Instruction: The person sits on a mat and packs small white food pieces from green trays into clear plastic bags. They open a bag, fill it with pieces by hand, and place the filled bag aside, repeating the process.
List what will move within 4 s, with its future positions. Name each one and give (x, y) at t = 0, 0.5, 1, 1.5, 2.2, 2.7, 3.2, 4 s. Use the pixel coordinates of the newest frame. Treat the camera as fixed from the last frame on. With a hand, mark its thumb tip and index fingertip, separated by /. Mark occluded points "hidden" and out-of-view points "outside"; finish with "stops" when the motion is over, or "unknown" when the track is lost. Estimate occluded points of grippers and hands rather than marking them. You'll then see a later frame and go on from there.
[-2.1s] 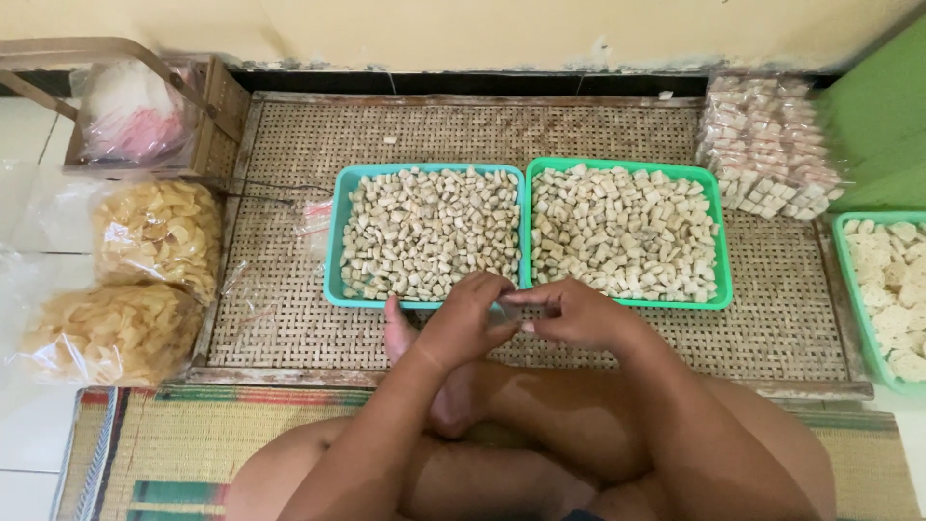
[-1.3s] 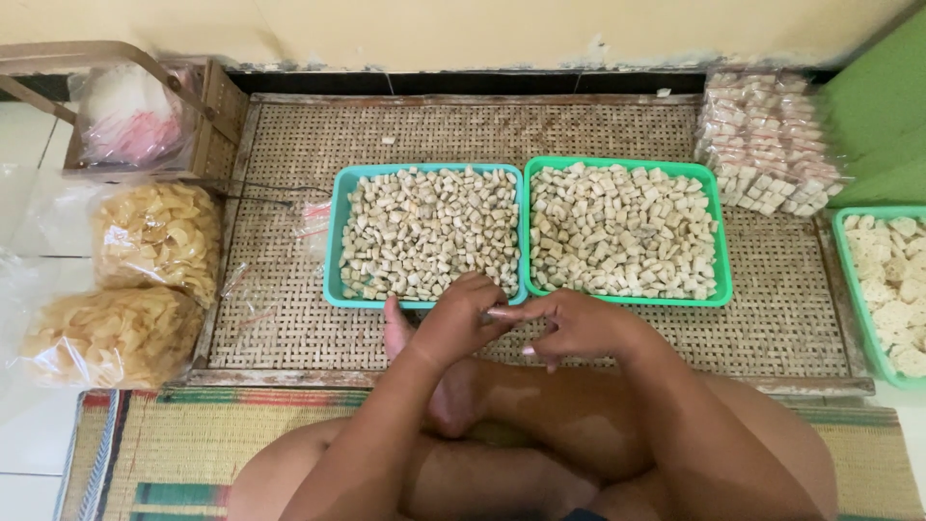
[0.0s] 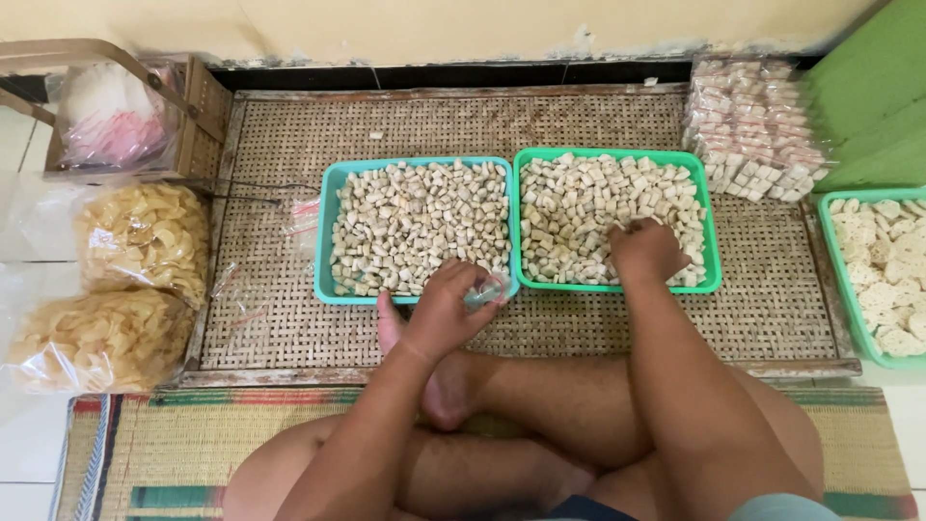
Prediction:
small white food piece: hidden (581, 213) (518, 248) (509, 261) (495, 279) hidden hidden hidden
left hand: (497, 304)/(489, 289) (496, 302)/(487, 277) (487, 292)/(474, 265) (498, 306)/(490, 271) (495, 279)/(494, 272) (493, 277)/(491, 272) (491, 274)/(491, 276) (483, 272)/(490, 273)
right hand: (611, 228)/(630, 232) (583, 215)/(586, 210) (525, 261)/(524, 237) (496, 296)/(491, 280) (509, 286)/(505, 270) (501, 288)/(498, 279) (498, 304)/(497, 301) (500, 294)/(491, 293)

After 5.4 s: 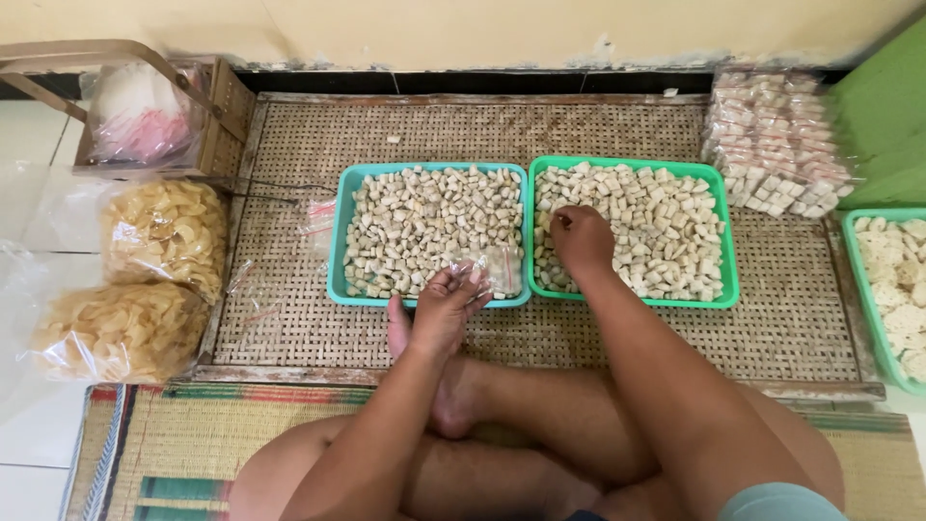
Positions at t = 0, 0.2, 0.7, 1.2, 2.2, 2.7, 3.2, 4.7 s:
left hand: (475, 271)/(469, 265) (478, 272)/(472, 264) (478, 269)/(472, 261) (480, 272)/(472, 264) (473, 263)/(467, 260) (469, 261)/(467, 258) (474, 265)/(468, 252) (504, 288)/(499, 266)
right hand: (554, 219)/(557, 213) (544, 225)/(552, 219) (536, 229)/(549, 223) (551, 223)/(550, 214) (559, 205)/(563, 205) (554, 217)/(556, 205) (541, 217)/(548, 212) (527, 273)/(533, 262)

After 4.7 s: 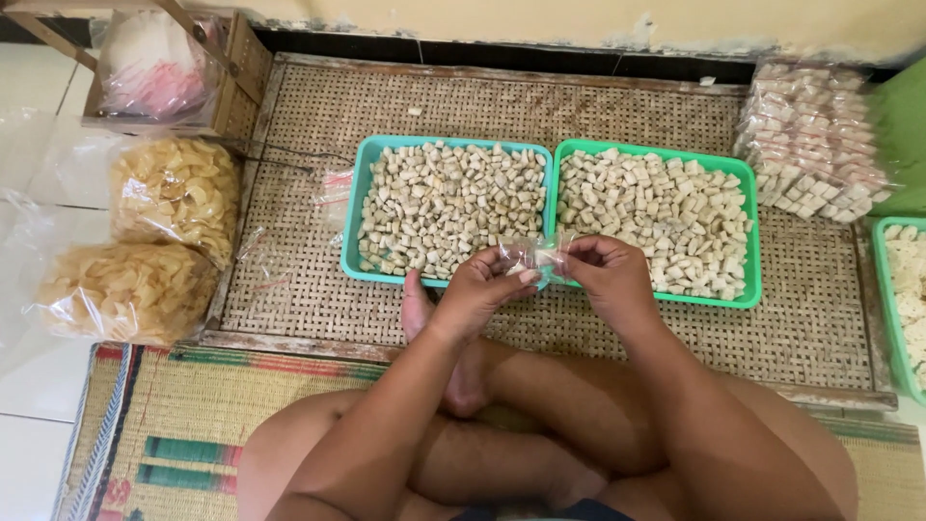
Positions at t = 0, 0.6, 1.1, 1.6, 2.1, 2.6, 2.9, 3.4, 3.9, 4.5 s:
small clear zip bag: (531, 260) (522, 265) (523, 267) (526, 270) (529, 279) (528, 283) (527, 281) (514, 258) stops
small white food piece: (544, 258) (525, 261) (516, 257) (507, 260) (505, 259) (505, 264) (504, 263) hidden hidden hidden
left hand: (531, 274)/(526, 251) (534, 273)/(527, 255) (520, 257)/(522, 257) (528, 263)/(530, 263) (517, 262)/(524, 263) (518, 265)/(524, 268) (515, 264)/(520, 267) (492, 248)/(499, 250) stops
right hand: (556, 261)/(562, 249) (540, 271)/(543, 265) (534, 274)/(531, 267) (538, 273)/(529, 265) (534, 282)/(521, 280) (536, 291)/(524, 291) (532, 286)/(519, 281) (618, 236)/(613, 227) (596, 255)/(590, 244) (589, 241)/(593, 236)

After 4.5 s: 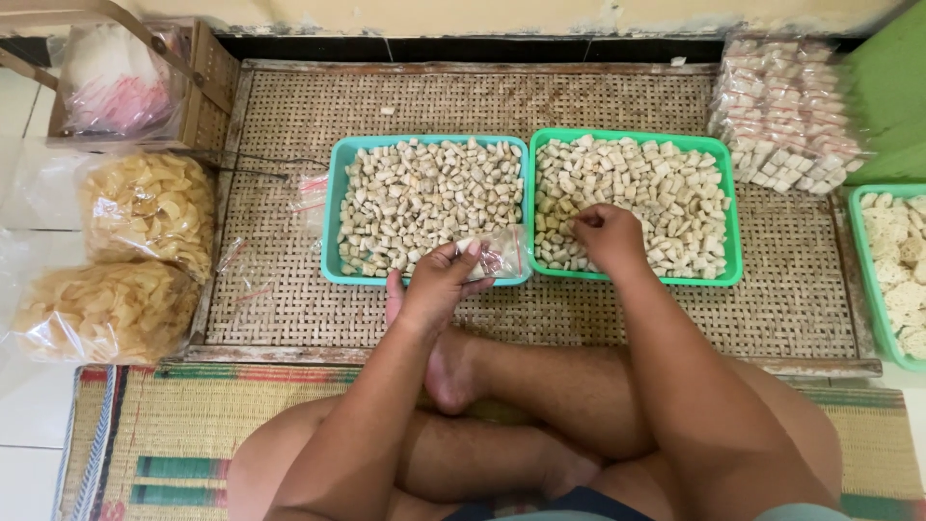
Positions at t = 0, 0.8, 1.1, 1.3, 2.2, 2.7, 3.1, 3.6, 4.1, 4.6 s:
small clear zip bag: (493, 253) (487, 246) (488, 246) (474, 237) (464, 226) (467, 230) (482, 239) (493, 251) stops
small white food piece: hidden (575, 216) hidden hidden hidden hidden (518, 229) (497, 249) hidden hidden
left hand: (475, 241)/(484, 243) (460, 235)/(469, 236) (462, 234)/(472, 236) (450, 228)/(458, 229) (437, 217)/(447, 219) (438, 219)/(449, 220) (457, 227)/(468, 227) (476, 237)/(486, 236) (487, 244)/(498, 242) (487, 248)/(500, 243)
right hand: (569, 228)/(573, 223) (580, 225)/(583, 210) (570, 247)/(566, 240) (559, 253)/(553, 245) (490, 275)/(478, 274) (505, 252)/(502, 241) (517, 235)/(521, 219) (505, 256)/(505, 241) (492, 258)/(498, 247) (489, 257)/(493, 252)

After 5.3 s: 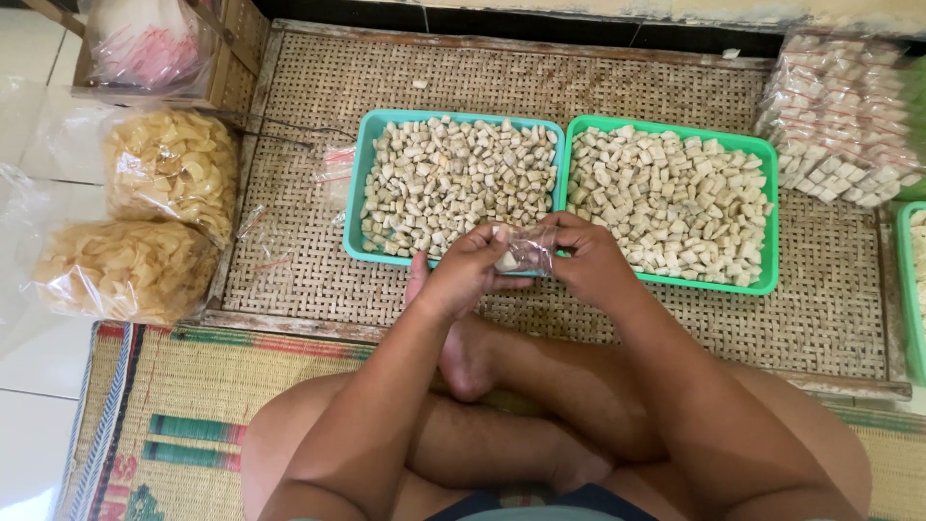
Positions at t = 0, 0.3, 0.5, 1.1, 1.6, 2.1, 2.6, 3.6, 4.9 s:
small clear zip bag: (524, 249) (521, 244) (505, 226) (507, 223) (493, 217) (502, 224) (511, 234) (514, 239) (512, 244)
small white food piece: hidden hidden hidden hidden hidden (544, 219) (539, 230) (515, 247) (503, 260)
left hand: (505, 230)/(521, 234) (492, 225)/(508, 229) (468, 215)/(485, 214) (470, 207)/(489, 206) (460, 207)/(473, 204) (470, 211)/(480, 208) (487, 215)/(498, 214) (490, 216)/(500, 217) (491, 220)/(498, 222)
right hand: (526, 259)/(526, 242) (534, 251)/(535, 227) (544, 238)/(540, 222) (518, 265)/(519, 264) (523, 261)/(517, 255) (547, 221)/(551, 210) (539, 234)/(544, 219) (533, 250)/(524, 237) (528, 258)/(521, 265)

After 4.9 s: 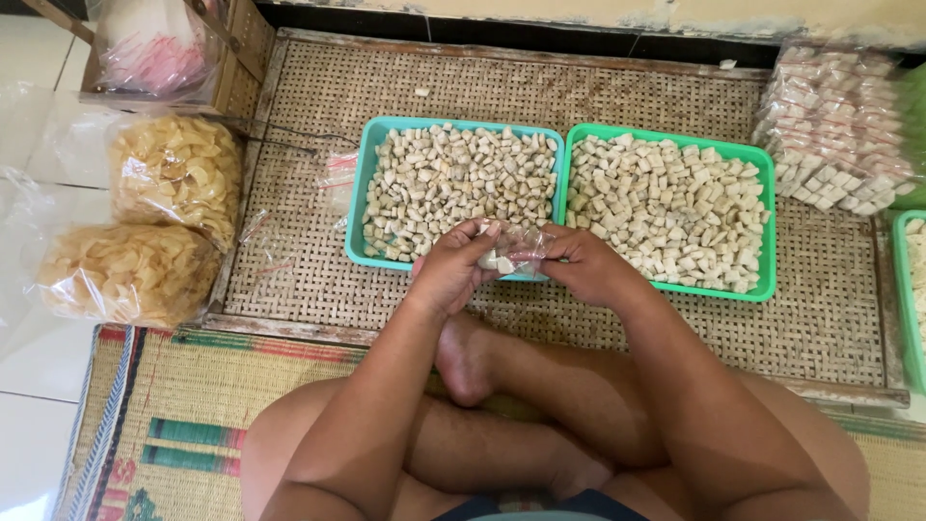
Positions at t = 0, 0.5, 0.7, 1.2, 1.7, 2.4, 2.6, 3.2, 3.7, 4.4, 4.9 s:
small clear zip bag: (514, 249) (481, 218) (477, 216) (506, 238) (507, 232) (521, 246) (519, 243) (510, 243) (511, 243) (517, 246) (517, 247)
small white food piece: (505, 265) (475, 233) (471, 231) (498, 249) hidden hidden hidden hidden hidden hidden hidden
small white food piece: hidden hidden hidden hidden (572, 223) (542, 241) (533, 233) (510, 229) (506, 227) (518, 230) (521, 231)
left hand: (492, 225)/(500, 228) (452, 202)/(464, 198) (445, 201)/(456, 196) (479, 220)/(489, 215) (482, 218)/(491, 210) (507, 233)/(514, 222) (517, 241)/(513, 225) (515, 242)/(498, 220) (500, 229)/(499, 219) (514, 236)/(511, 230) (510, 233)/(510, 231)
right hand: (529, 263)/(523, 269) (568, 219)/(560, 205) (609, 217)/(603, 201) (599, 257)/(593, 249) (574, 233)/(578, 220) (549, 247)/(549, 231) (545, 241)/(550, 227) (531, 252)/(529, 238) (533, 250)/(527, 237) (534, 238)/(536, 227) (538, 235)/(537, 228)

